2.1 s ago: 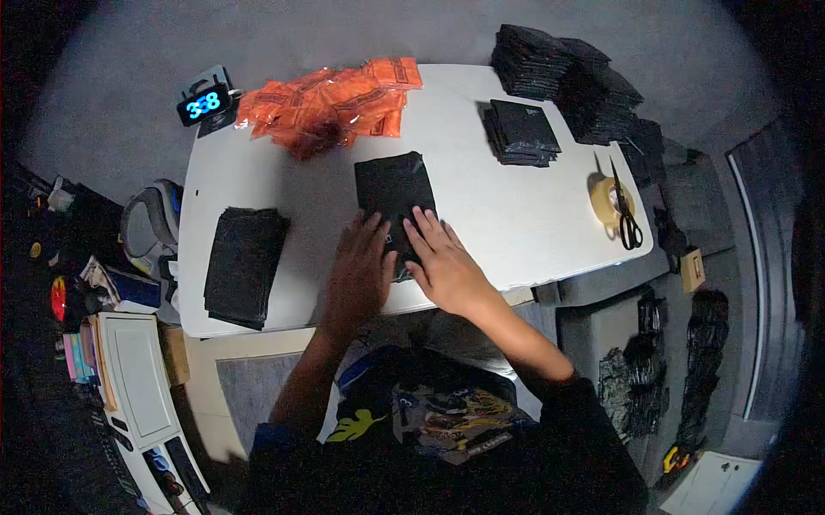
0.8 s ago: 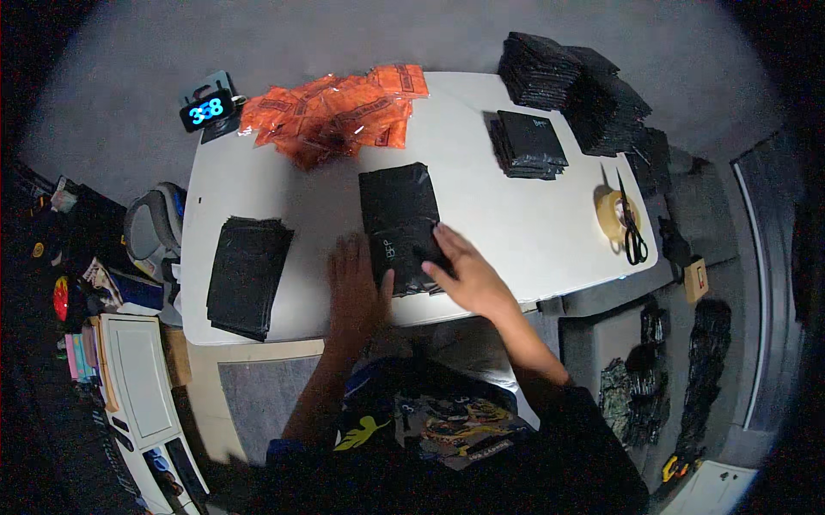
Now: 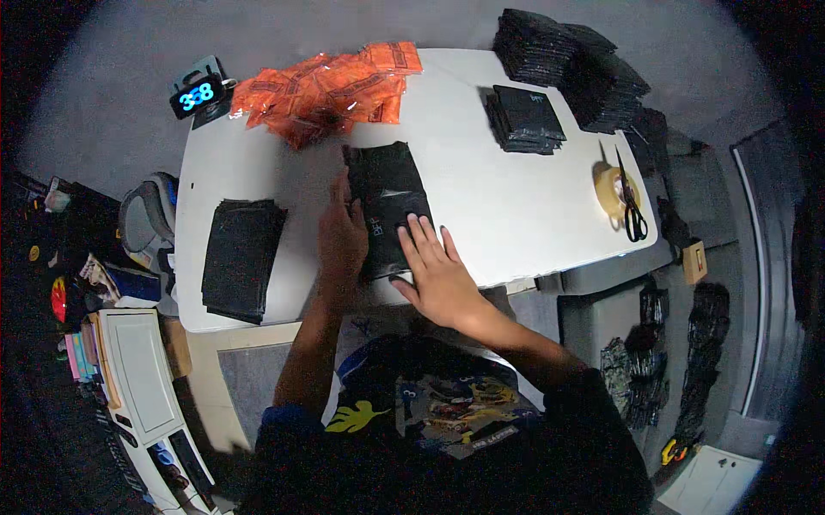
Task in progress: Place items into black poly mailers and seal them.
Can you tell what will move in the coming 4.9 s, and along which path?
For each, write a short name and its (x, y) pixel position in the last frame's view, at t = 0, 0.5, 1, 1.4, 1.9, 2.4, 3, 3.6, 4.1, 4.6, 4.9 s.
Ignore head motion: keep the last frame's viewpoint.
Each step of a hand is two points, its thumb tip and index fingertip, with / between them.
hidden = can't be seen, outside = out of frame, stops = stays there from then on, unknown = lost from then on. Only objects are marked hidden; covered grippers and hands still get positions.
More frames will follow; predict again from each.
black poly mailer: (388, 210) (389, 208) (391, 209) (391, 209) (393, 219) (387, 173) (394, 216) (391, 222) (390, 222) (391, 237) (391, 240)
left hand: (355, 200)/(340, 167) (366, 286)/(369, 267) (360, 293)/(362, 279) (384, 287)/(374, 248) (364, 220)/(338, 196) (351, 210)/(345, 188) (388, 185)/(361, 149) (400, 203)/(366, 153) (397, 206)/(369, 155) (367, 316)/(375, 266) (354, 298)/(369, 284)
right hand: (396, 284)/(405, 232) (440, 275)/(444, 257) (441, 268)/(446, 266) (405, 292)/(403, 241) (423, 195)/(431, 184) (434, 204)/(437, 198) (384, 178)/(377, 144) (384, 196)/(377, 154) (393, 213)/(379, 179) (400, 243)/(394, 199) (429, 325)/(408, 254)

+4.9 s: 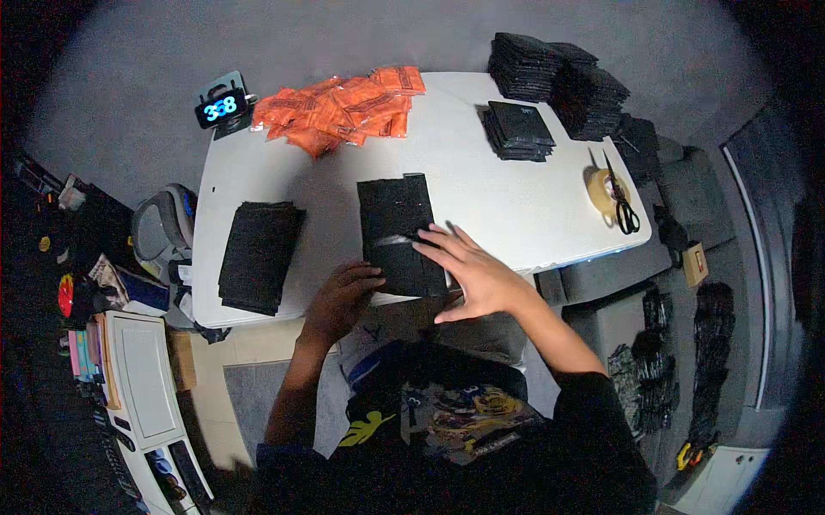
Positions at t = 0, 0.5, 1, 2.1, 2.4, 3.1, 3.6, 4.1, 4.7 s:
black poly mailer: (401, 237) (400, 240) (397, 224) (397, 224) (396, 224) (394, 221) (396, 222) (396, 224) (399, 241)
left hand: (366, 296)/(381, 280) (372, 276)/(378, 242) (366, 294)/(378, 266) (365, 237)/(357, 243) (366, 233)/(355, 230) (398, 245)/(385, 212) (401, 231)/(385, 195) (402, 236)/(385, 194) (396, 252)/(384, 213)
right hand: (439, 315)/(418, 246) (444, 276)/(437, 265) (438, 269)/(443, 261) (423, 207)/(433, 212) (425, 206)/(431, 204) (403, 214)/(402, 177) (399, 222)/(396, 187) (400, 227)/(397, 191) (401, 246)/(399, 207)

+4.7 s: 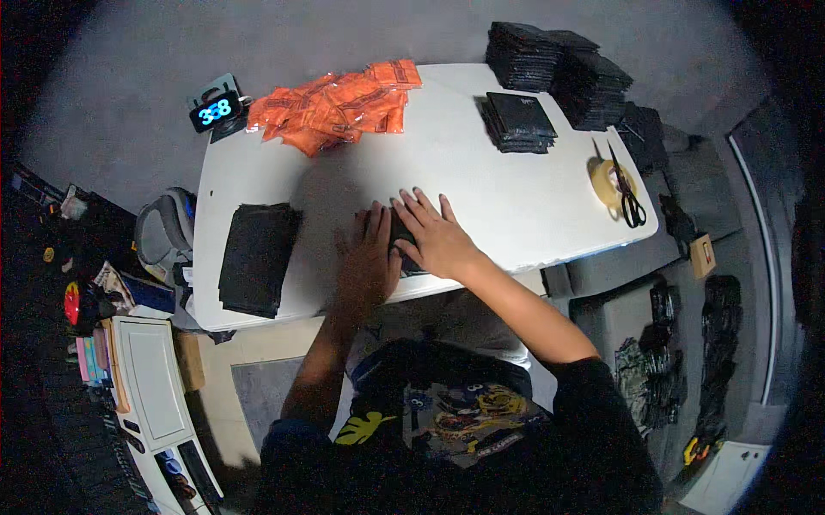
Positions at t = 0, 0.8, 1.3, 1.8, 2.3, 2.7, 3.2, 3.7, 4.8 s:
black poly mailer: (398, 239) (380, 234) (383, 239) (387, 241) stops
left hand: (395, 251)/(382, 212) (416, 247)/(415, 224) (480, 265)/(476, 261) (504, 290)/(497, 286) (384, 246)/(369, 206) (354, 231)/(349, 209) (367, 219)/(389, 218) stops
right hand: (401, 245)/(397, 205) (389, 258)/(389, 215) (386, 254)/(394, 211) (393, 248)/(401, 209) (400, 260)/(411, 207) (411, 252)/(421, 204) unknown

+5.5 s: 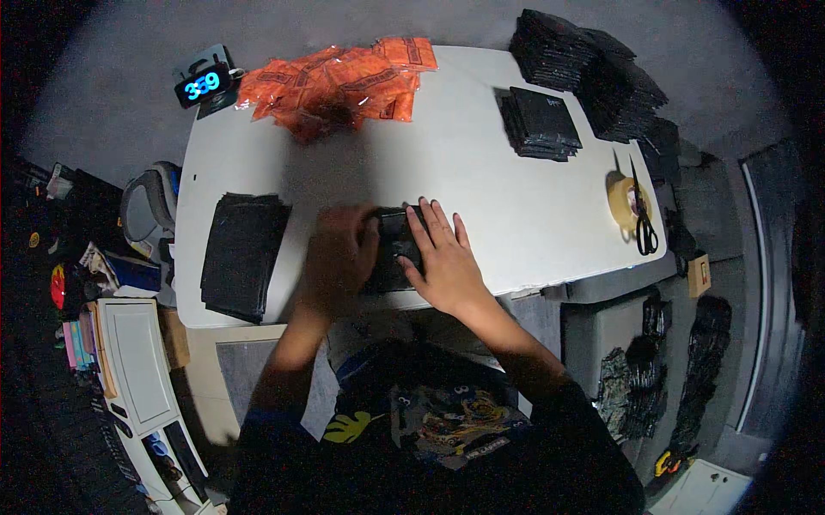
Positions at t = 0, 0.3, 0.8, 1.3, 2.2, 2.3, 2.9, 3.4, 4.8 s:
black poly mailer: (391, 248) (393, 245) (398, 249) (401, 210) (380, 223) (380, 222) (385, 218) (389, 229) (540, 111)
left hand: (371, 223)/(363, 206) (397, 250)/(382, 211) (374, 236)/(368, 200) (378, 220)/(376, 200) (404, 231)/(371, 191) (405, 231)/(371, 192) (386, 233)/(353, 198) (367, 210)/(355, 197) (516, 97)/(500, 68)
right hand: (404, 259)/(414, 208) (401, 255)/(411, 205) (425, 243)/(421, 197) (444, 221)/(441, 202) (393, 230)/(384, 191) (394, 229)/(385, 191) (392, 234)/(396, 193) (403, 238)/(418, 187) (549, 100)/(553, 87)

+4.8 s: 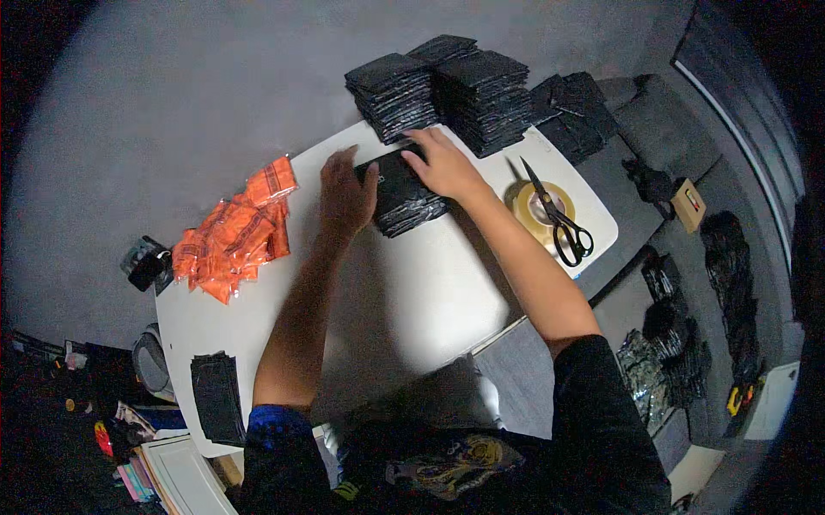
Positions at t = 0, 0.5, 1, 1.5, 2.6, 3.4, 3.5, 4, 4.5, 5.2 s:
black poly mailer: hidden hidden hidden hidden hidden (221, 398) (221, 398) (212, 398) (200, 409) (296, 347)
left hand: (378, 170)/(352, 150) (416, 181)/(381, 157) (400, 182)/(374, 160) (377, 175)/(376, 177) (405, 191)/(388, 163) (313, 366)/(314, 366) (299, 389)/(298, 393) (245, 400)/(239, 399) (248, 402)/(243, 404) (306, 310)/(303, 315)
right hand: (408, 155)/(410, 136) (399, 177)/(397, 152) (390, 178)/(386, 152) (417, 158)/(418, 159) (408, 181)/(406, 155) (352, 335)/(359, 332) (317, 364)/(321, 361) (257, 387)/(256, 375) (231, 382)/(235, 373) (356, 284)/(349, 269)

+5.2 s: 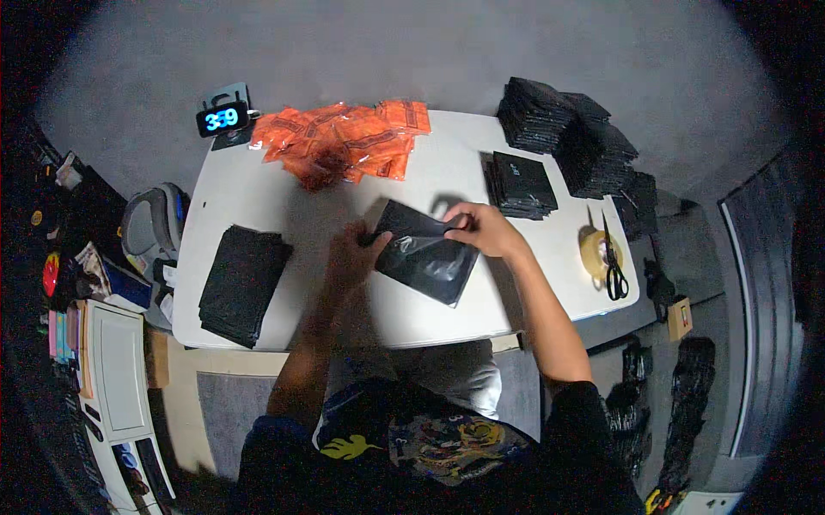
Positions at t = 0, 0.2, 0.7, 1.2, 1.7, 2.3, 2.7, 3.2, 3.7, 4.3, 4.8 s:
black poly mailer: (427, 252) (434, 251) (425, 253) (425, 253) (425, 253) (425, 253) (425, 253) (425, 253) (438, 256) (443, 260) (443, 263)
orange packet in clear plastic: (385, 157) (385, 157) (370, 156) (388, 158) (373, 245) (355, 270) (354, 269) (361, 270) (348, 277) stops
left hand: (387, 238)/(377, 242) (392, 245)/(378, 251) (353, 235)/(349, 248) (339, 221)/(336, 221) (350, 236)/(343, 227) (376, 283)/(351, 241) (375, 284)/(348, 243) (351, 281)/(339, 246) (351, 283)/(340, 252) (380, 296)/(375, 249) (352, 285)/(332, 249)
right hand: (447, 237)/(447, 222) (463, 235)/(463, 220) (393, 150)/(393, 164) (418, 132)/(418, 126) (380, 210)/(392, 211) (364, 281)/(360, 237) (369, 281)/(361, 238) (378, 273)/(374, 245) (397, 273)/(415, 259) (397, 272)/(415, 261) (373, 274)/(375, 251)

